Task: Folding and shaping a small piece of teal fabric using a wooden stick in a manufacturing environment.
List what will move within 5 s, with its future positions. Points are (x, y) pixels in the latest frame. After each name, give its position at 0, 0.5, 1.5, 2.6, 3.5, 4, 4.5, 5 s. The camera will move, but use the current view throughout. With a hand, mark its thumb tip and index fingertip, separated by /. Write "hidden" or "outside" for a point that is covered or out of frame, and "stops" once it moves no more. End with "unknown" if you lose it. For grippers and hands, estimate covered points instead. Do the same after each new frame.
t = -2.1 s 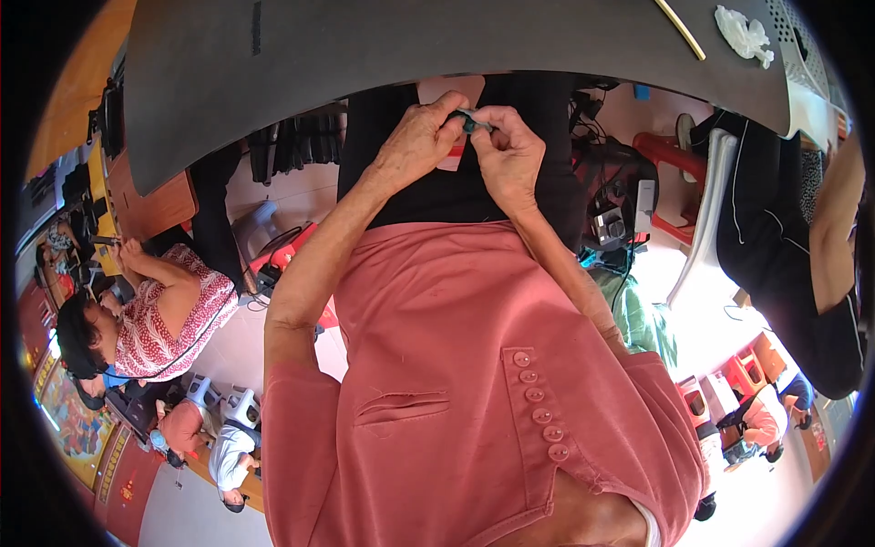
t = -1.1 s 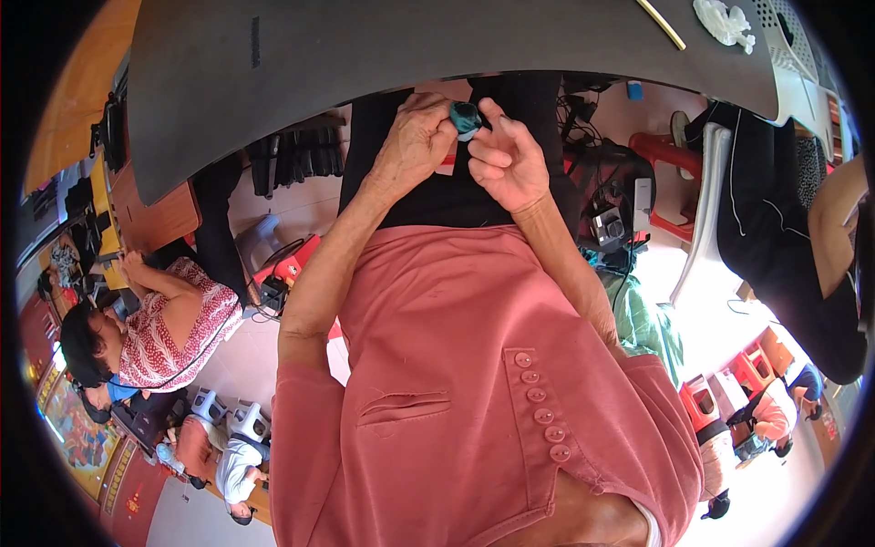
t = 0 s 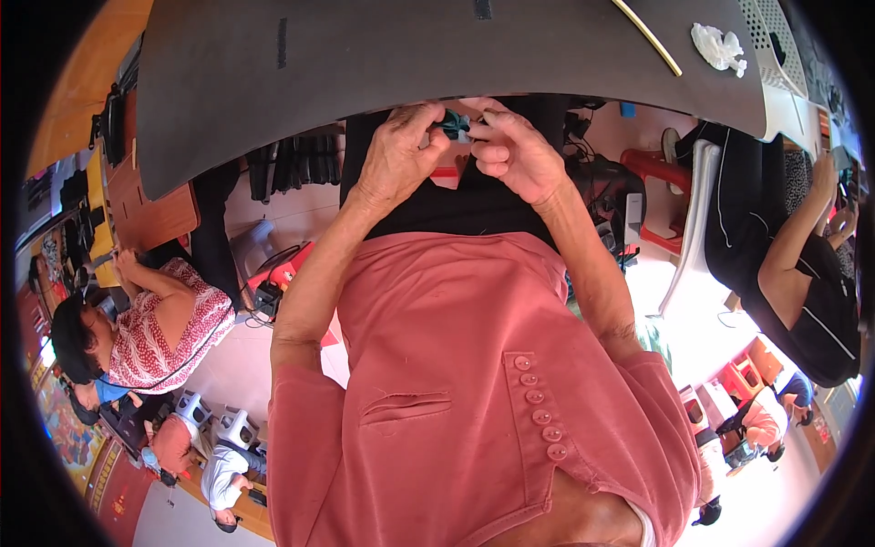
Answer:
small teal fabric piece: (455, 126) (460, 129) (462, 136) (437, 140) (446, 136) (447, 142) (435, 171) (454, 125)
left hand: (434, 129)/(440, 109) (447, 140)/(455, 118) (433, 136)/(448, 122) (408, 134)/(425, 127) (429, 146)/(432, 144) (441, 135)/(455, 131) (415, 152)/(431, 149) (450, 145)/(462, 154)
right hand: (494, 114)/(468, 101) (482, 123)/(460, 109) (458, 160)/(453, 118) (458, 153)/(454, 125) (461, 130)/(455, 114) (505, 99)/(489, 105) (447, 158)/(441, 155) (472, 118)/(456, 131)

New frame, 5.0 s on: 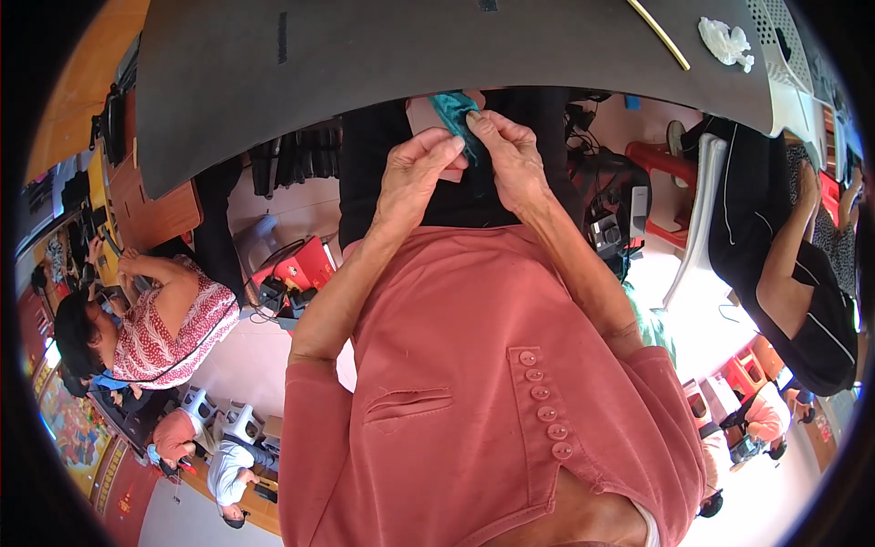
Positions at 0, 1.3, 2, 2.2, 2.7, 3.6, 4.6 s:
small teal fabric piece: (458, 120) (474, 131) (448, 143) (457, 162) (448, 132) (439, 127) (458, 162)
thin wooden stick: (652, 25) (652, 25) (636, 55) (534, 155) (498, 186) (468, 170) (497, 149)
left hand: (454, 141)/(466, 149) (451, 137)/(455, 140) (435, 135)/(436, 136) (438, 153)/(451, 136) (422, 134)/(434, 95) (415, 141)/(404, 97) (438, 172)/(435, 133)
right hand: (476, 113)/(460, 126) (502, 140)/(507, 140) (622, 40)/(623, 28) (554, 181)/(532, 167) (514, 198)/(498, 191) (479, 188)/(459, 189) (470, 121)/(459, 120)

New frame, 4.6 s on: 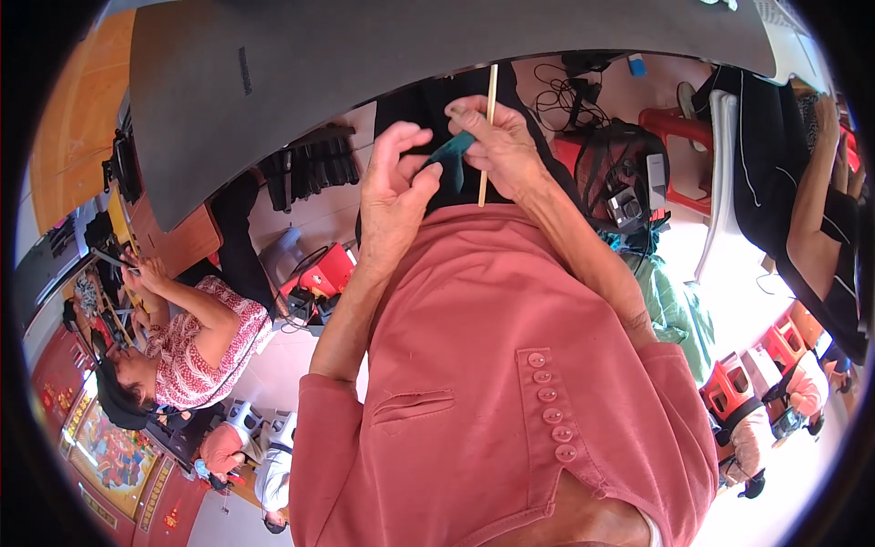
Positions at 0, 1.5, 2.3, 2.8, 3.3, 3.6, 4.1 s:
small teal fabric piece: (450, 155) (404, 136) (428, 172) (417, 165) (437, 130) (435, 104) (446, 95)
thin wooden stick: (488, 135) (484, 181) (487, 191) (484, 203) (506, 181) (511, 182) (505, 176)
left hand: (430, 167)/(420, 129) (397, 150)/(395, 135) (407, 163)/(411, 159) (396, 151)/(403, 141) (406, 129)/(411, 123) (412, 121)/(418, 116) (426, 112)/(433, 104)
right hand: (454, 110)/(445, 112) (497, 189)/(494, 204) (493, 193)/(484, 217) (490, 206)/(478, 229) (504, 180)/(494, 201) (514, 185)/(500, 209) (506, 181)/(497, 203)

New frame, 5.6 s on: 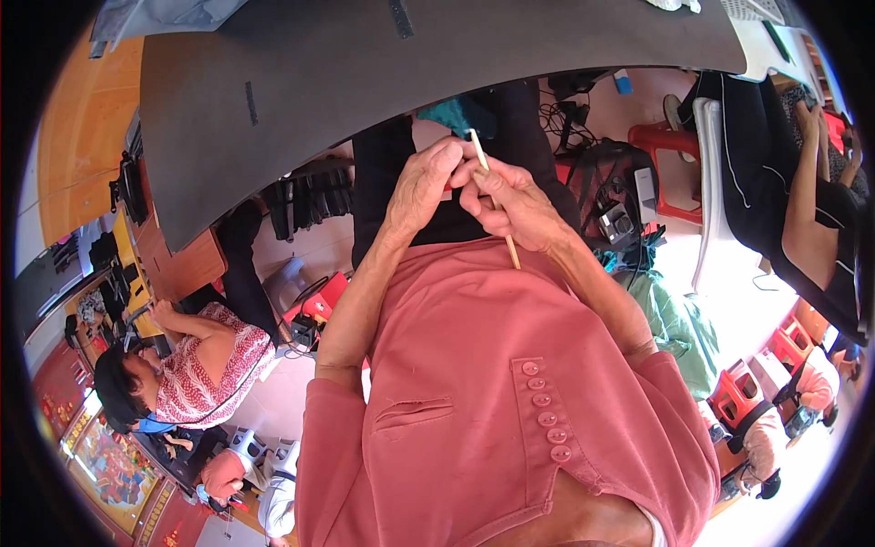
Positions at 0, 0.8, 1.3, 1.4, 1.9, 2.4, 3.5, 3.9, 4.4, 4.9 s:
small teal fabric piece: (454, 116) (427, 129) (464, 133) (467, 137) (460, 147) (476, 157) (478, 140) (481, 138) (483, 142) (462, 143)
thin wooden stick: (495, 197) (490, 192) (504, 208) (506, 209) (488, 195) (497, 195) (502, 170) (499, 169) (495, 177) (483, 181)
left hand: (453, 145)/(473, 147) (443, 113)/(459, 107) (480, 167)/(459, 199) (480, 175)/(454, 208) (459, 134)/(473, 137) (470, 166)/(459, 174) (467, 140)/(454, 147) (471, 143)/(451, 155) (471, 141)/(453, 156) (457, 140)/(460, 109)
right hand: (481, 167)/(458, 186) (482, 186)/(471, 199) (489, 183)/(476, 181) (490, 184)/(479, 181) (491, 191)/(481, 203) (497, 190)/(484, 204) (503, 169)/(497, 169) (498, 168)/(487, 172) (497, 177)/(481, 196) (484, 177)/(471, 195)

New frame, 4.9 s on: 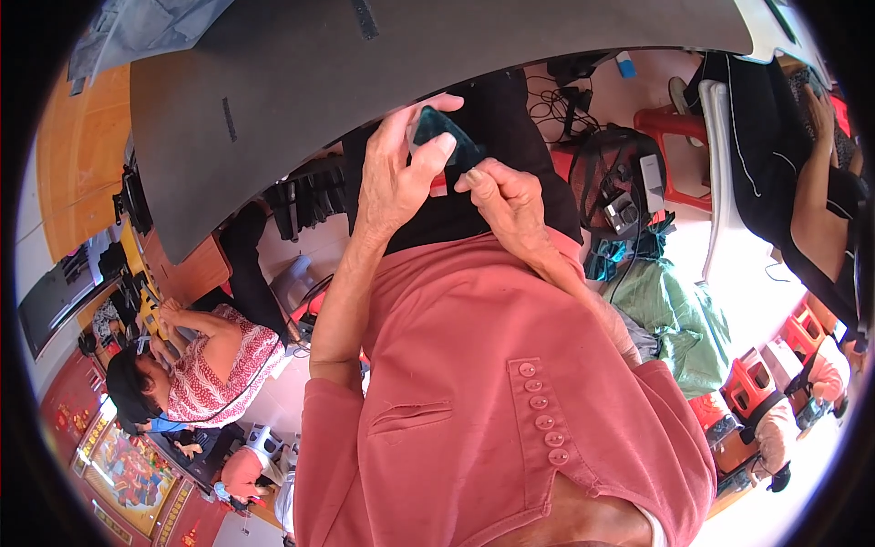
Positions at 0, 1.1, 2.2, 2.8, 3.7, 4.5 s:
small teal fabric piece: (447, 139) (448, 148) (436, 159) (441, 157) (450, 148) (454, 145)
left hand: (439, 138)/(444, 104) (423, 126)/(441, 129) (420, 108)/(441, 135) (415, 133)/(430, 135) (425, 122)/(436, 130) (429, 124)/(431, 132)
right hand: (473, 174)/(462, 193) (476, 171)/(468, 196) (472, 184)/(460, 212) (473, 184)/(463, 213) (473, 179)/(462, 192) (479, 171)/(465, 182)

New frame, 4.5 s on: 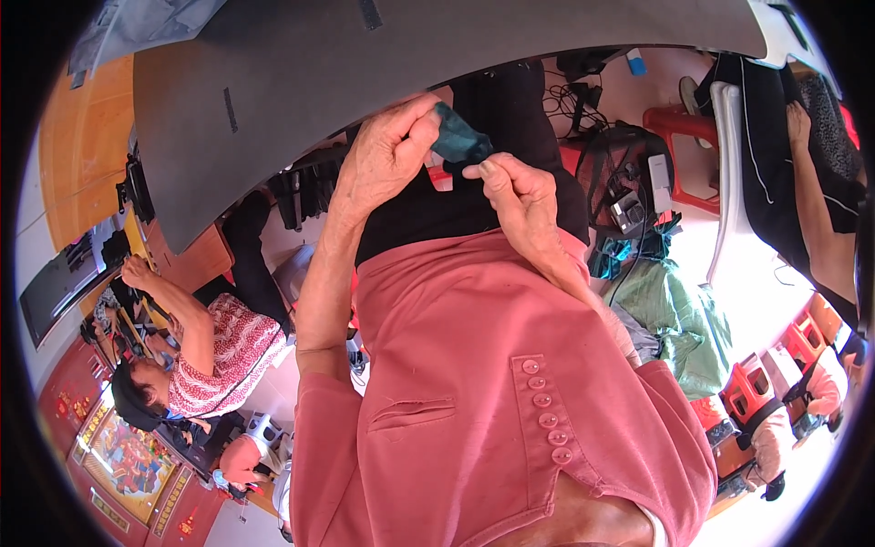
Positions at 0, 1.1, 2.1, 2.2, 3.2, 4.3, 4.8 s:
thin wooden stick: (484, 168) (496, 191) (493, 189) (494, 188) (497, 186) (491, 177) (485, 169)
left hand: (434, 117)/(436, 126) (451, 126)/(441, 135) (455, 106)/(461, 116) (462, 107)/(466, 122) (459, 129)/(448, 135) (437, 113)/(451, 110) (399, 157)/(420, 117)
right hand: (485, 166)/(470, 177) (491, 158)/(474, 183) (483, 164)/(466, 193) (486, 166)/(468, 196) (493, 157)/(476, 192) (496, 152)/(482, 195) (485, 160)/(476, 180)

